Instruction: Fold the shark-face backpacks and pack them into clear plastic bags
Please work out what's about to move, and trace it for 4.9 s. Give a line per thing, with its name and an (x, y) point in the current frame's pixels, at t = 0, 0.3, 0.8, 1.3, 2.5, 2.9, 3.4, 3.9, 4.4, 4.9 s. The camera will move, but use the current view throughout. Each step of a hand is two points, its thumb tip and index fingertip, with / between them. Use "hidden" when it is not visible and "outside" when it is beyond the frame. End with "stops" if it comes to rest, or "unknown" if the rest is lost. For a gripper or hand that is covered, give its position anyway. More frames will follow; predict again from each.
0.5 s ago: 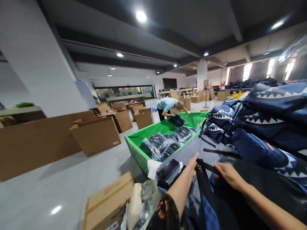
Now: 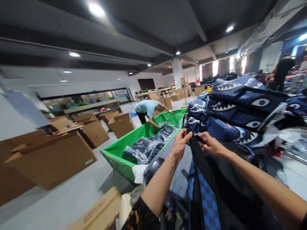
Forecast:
blue checkered shark-face backpack: (225, 188) (230, 188) (226, 171) (225, 157) (232, 178) (231, 181) (234, 205) (231, 191) (217, 184) (205, 179)
left hand: (193, 133)/(190, 134) (207, 137)/(203, 138) (233, 156)/(242, 153) (243, 160)/(247, 160) (217, 169)/(212, 168) (218, 157)/(212, 145) (217, 168)/(216, 163) (240, 177)/(227, 161) (217, 174)/(214, 162) (206, 161)/(204, 153)

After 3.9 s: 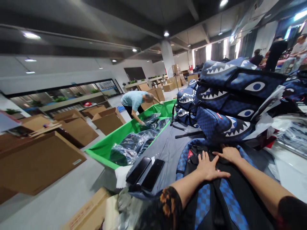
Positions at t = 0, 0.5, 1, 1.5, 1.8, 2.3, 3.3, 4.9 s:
blue checkered shark-face backpack: (221, 192) (207, 183) (195, 177) (201, 180) (198, 176) (197, 179) (199, 190) (192, 174)
left hand: (231, 176)/(218, 157) (207, 172)/(204, 158) (196, 158)/(194, 149) (193, 147)/(192, 140) (207, 185)/(203, 162) (201, 183)/(206, 173) (196, 172)/(193, 157) (213, 175)/(209, 160)

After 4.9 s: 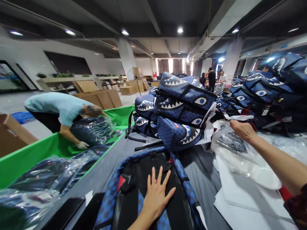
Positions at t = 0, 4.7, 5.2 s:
blue checkered shark-face backpack: (149, 198) (154, 205) (149, 218)
clear plastic bag: (235, 142) (138, 147) (137, 157)
left hand: (173, 188)/(169, 171) (120, 173)/(117, 180) (104, 208)/(111, 196)
right hand: (231, 120)/(234, 123) (165, 150)/(163, 151) unknown

